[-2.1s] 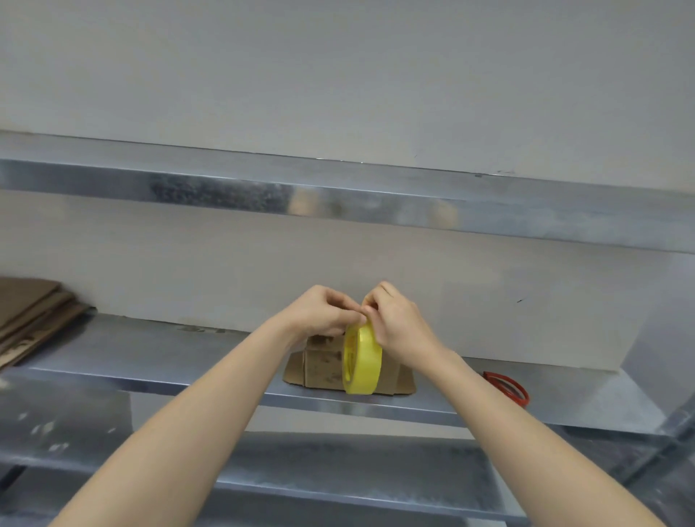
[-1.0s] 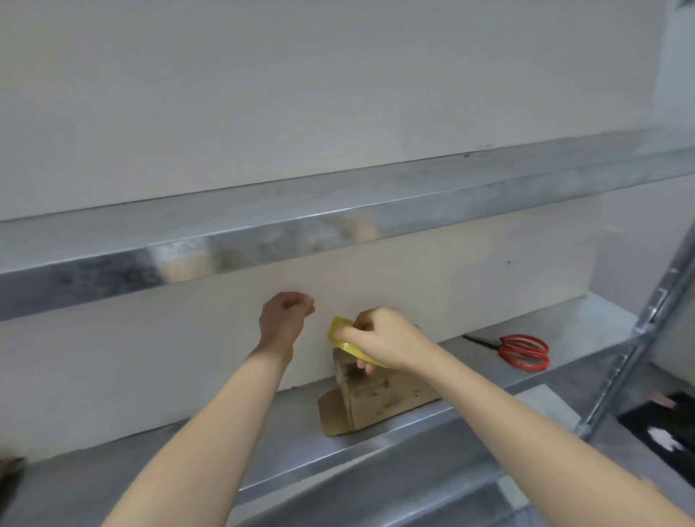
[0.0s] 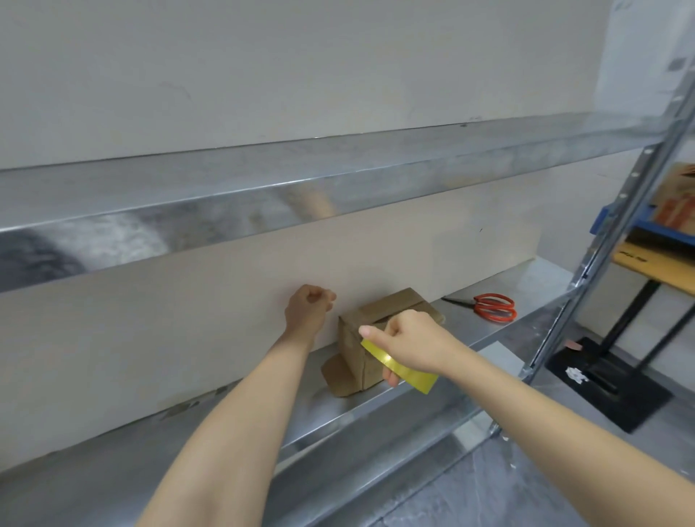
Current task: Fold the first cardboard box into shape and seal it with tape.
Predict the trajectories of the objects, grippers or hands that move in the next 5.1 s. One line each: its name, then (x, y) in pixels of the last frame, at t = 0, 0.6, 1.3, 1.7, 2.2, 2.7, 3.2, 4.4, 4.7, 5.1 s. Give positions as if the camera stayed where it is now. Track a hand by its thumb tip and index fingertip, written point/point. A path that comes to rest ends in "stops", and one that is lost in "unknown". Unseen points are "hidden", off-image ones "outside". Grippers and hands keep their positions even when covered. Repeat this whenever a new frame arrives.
yellow tape roll: (399, 366) (390, 378) (393, 380) (397, 384) stops
cardboard box with white label: (378, 339) (378, 339) (378, 339) (378, 339) (378, 339) (378, 339) (378, 339) (390, 328) stops
left hand: (327, 291)/(326, 295) (326, 305)/(325, 307) (331, 310)/(333, 318) (322, 300)/(327, 303) (346, 312)/(347, 319) (350, 312)/(343, 311) (331, 325)/(340, 324) (361, 335)/(344, 329) (359, 333)/(353, 333) (371, 336)/(357, 337)
right hand: (359, 326)/(389, 364) (359, 354)/(377, 380) (361, 357)/(381, 375) (366, 361)/(380, 383) (367, 361)/(380, 381) (366, 360)/(384, 371) (368, 361)/(388, 370) (369, 355)/(383, 367) (370, 361)/(384, 371) (367, 362)/(381, 370)

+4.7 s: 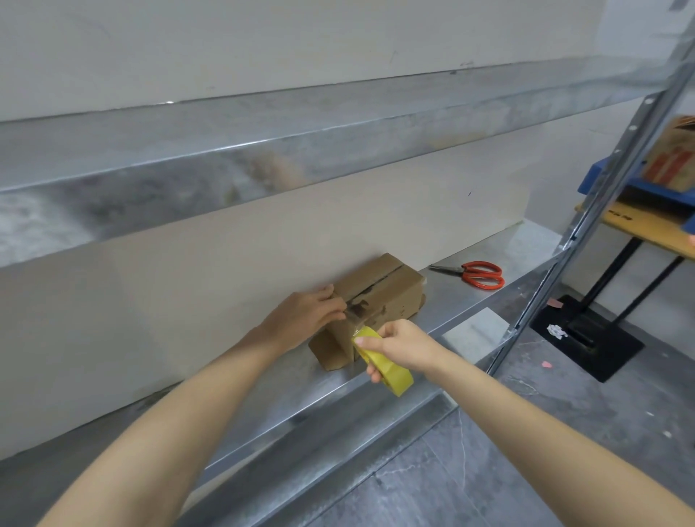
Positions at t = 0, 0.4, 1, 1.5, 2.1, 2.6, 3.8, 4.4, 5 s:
yellow tape roll: (383, 362) (382, 364) (391, 363) (401, 362) (379, 363) (387, 365) (394, 364) (395, 364) (390, 377)
red-handled scissors: (475, 274) (475, 274) (475, 274) (475, 274) (475, 275) (473, 277) (419, 286) (403, 292) (435, 291)
left hand: (343, 311)/(337, 311) (355, 313)/(340, 315) (362, 322)/(327, 284) (361, 316)/(335, 304) (362, 321)/(334, 304) (381, 316)/(341, 301) (394, 323)/(339, 298) (391, 322)/(339, 298) (395, 338)/(341, 292)
right hand: (354, 341)/(370, 348) (352, 341)/(367, 348) (351, 336)/(367, 354) (355, 343)/(386, 341) (472, 273)/(487, 276) (478, 278)/(482, 279) (411, 300)/(423, 301) (390, 306)/(408, 301) (434, 306)/(442, 300)

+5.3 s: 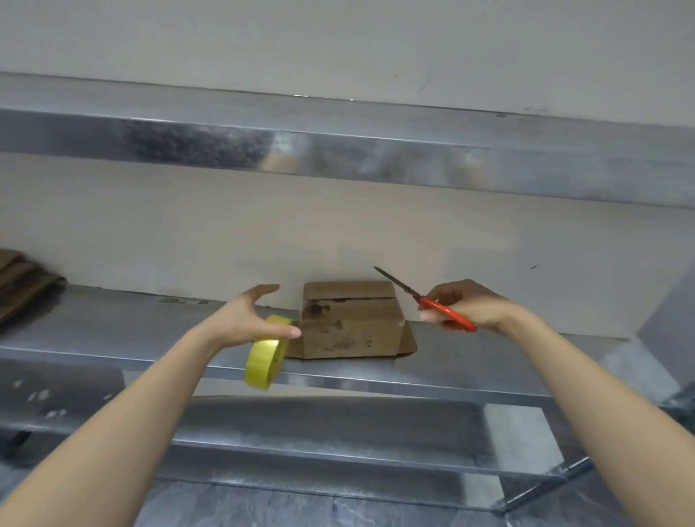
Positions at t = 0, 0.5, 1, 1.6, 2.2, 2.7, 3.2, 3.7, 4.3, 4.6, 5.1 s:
yellow tape roll: (267, 354) (244, 328) (234, 328) stops
cardboard box with white label: (352, 321) (352, 321) (352, 321) (346, 322) (342, 321) (346, 325) (349, 327) (348, 329) (344, 309) (349, 330) (353, 341)
red-handled scissors: (433, 305) (469, 352) (476, 356) stops
left hand: (304, 332)/(283, 285) (270, 340)/(252, 309) (290, 311)/(301, 291) (297, 312)/(296, 319) (318, 329)/(312, 308) (320, 311)/(313, 301) (318, 313)/(314, 315) (314, 280)/(308, 288) (310, 329)/(297, 276) (322, 308)/(297, 294) (322, 327)/(294, 291)
right hand: (418, 318)/(426, 316) (460, 349)/(469, 351) (414, 291)/(415, 287) (317, 311)/(312, 312) (327, 301)/(336, 282) (336, 311)/(382, 293) (339, 313)/(380, 294) (357, 292)/(395, 296) (376, 333)/(407, 305) (362, 311)/(411, 307) (391, 336)/(421, 311)

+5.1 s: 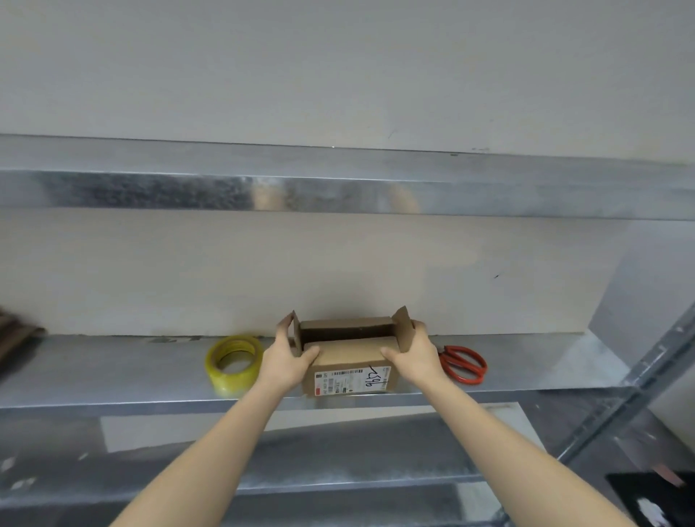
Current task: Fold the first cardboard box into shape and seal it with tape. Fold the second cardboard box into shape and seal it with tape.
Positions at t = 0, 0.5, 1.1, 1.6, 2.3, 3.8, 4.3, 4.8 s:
yellow tape roll: (235, 364) (235, 364) (235, 364) (245, 363) (340, 350) (483, 355) (474, 350) (474, 350)
cardboard box with white label: (350, 358) (344, 345) (353, 340) stops
left hand: (321, 347)/(290, 317) (317, 339)/(296, 320) (332, 333)/(312, 325) (263, 360)/(245, 348) (361, 365)/(335, 343) (502, 342)/(477, 317) (195, 297)/(190, 279) outside
right hand: (384, 349)/(407, 324) (373, 335)/(394, 318) (372, 327)/(398, 313) (384, 298)/(405, 294) (434, 307)/(445, 294) (483, 308)/(481, 287) (253, 277)/(265, 243) outside

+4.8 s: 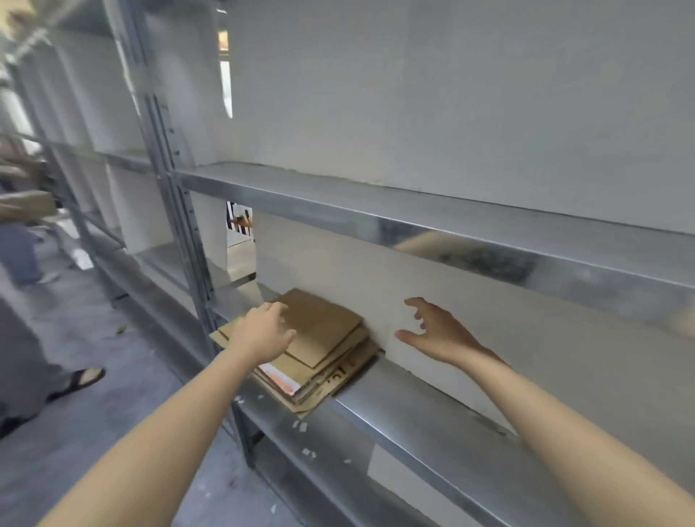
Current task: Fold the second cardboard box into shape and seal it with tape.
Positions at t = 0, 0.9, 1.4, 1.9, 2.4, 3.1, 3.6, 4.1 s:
plain cardboard box with small sticker: (311, 324) (305, 332) (335, 324) (462, 379) (524, 428) (531, 423) (536, 424) (544, 436)
left hand: (296, 325)/(286, 301) (288, 304)/(288, 298) (317, 274)/(317, 281) (445, 327)/(435, 321) (497, 438)/(485, 385) (524, 440)/(496, 354) (519, 419)/(511, 351) (530, 423)/(521, 366)
right hand: (396, 330)/(405, 300) (327, 319)/(353, 315) (358, 307)/(394, 308) (497, 370)/(560, 357) (548, 462)/(636, 406) (535, 432)/(603, 386) (550, 432)/(577, 414) (576, 449)/(604, 451)

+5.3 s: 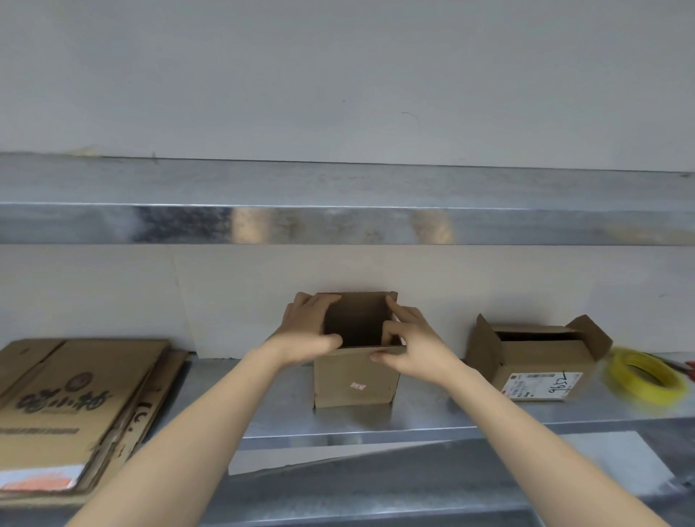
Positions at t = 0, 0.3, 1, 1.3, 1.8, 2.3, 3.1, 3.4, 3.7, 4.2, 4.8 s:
yellow tape roll: (645, 377) (645, 377) (645, 377) (645, 377) (645, 377) (645, 377) (645, 377) (645, 377) (636, 379) (646, 344) (478, 286)
plain cardboard box with small sticker: (356, 353) (356, 355) (358, 356) (358, 357) (357, 361) (358, 360) (413, 356) (416, 355) (413, 353) (419, 353) (420, 356)
left hand: (338, 340)/(339, 298) (344, 341)/(345, 305) (338, 310)/(335, 312) (344, 329)/(329, 307) (337, 331)/(331, 315) (358, 355)/(336, 325) (397, 320)/(387, 323) (392, 321)/(384, 323) (387, 319)/(377, 322) (395, 318)/(384, 321) (400, 323)/(401, 316)
right hand: (374, 355)/(392, 351) (370, 356)/(365, 329) (370, 331)/(379, 303) (380, 331)/(386, 305) (380, 332)/(381, 308) (381, 332)/(381, 324) (560, 294)/(563, 288) (636, 331)/(642, 329) (622, 364)/(627, 360) (625, 353)/(626, 332) (476, 296)/(470, 271)

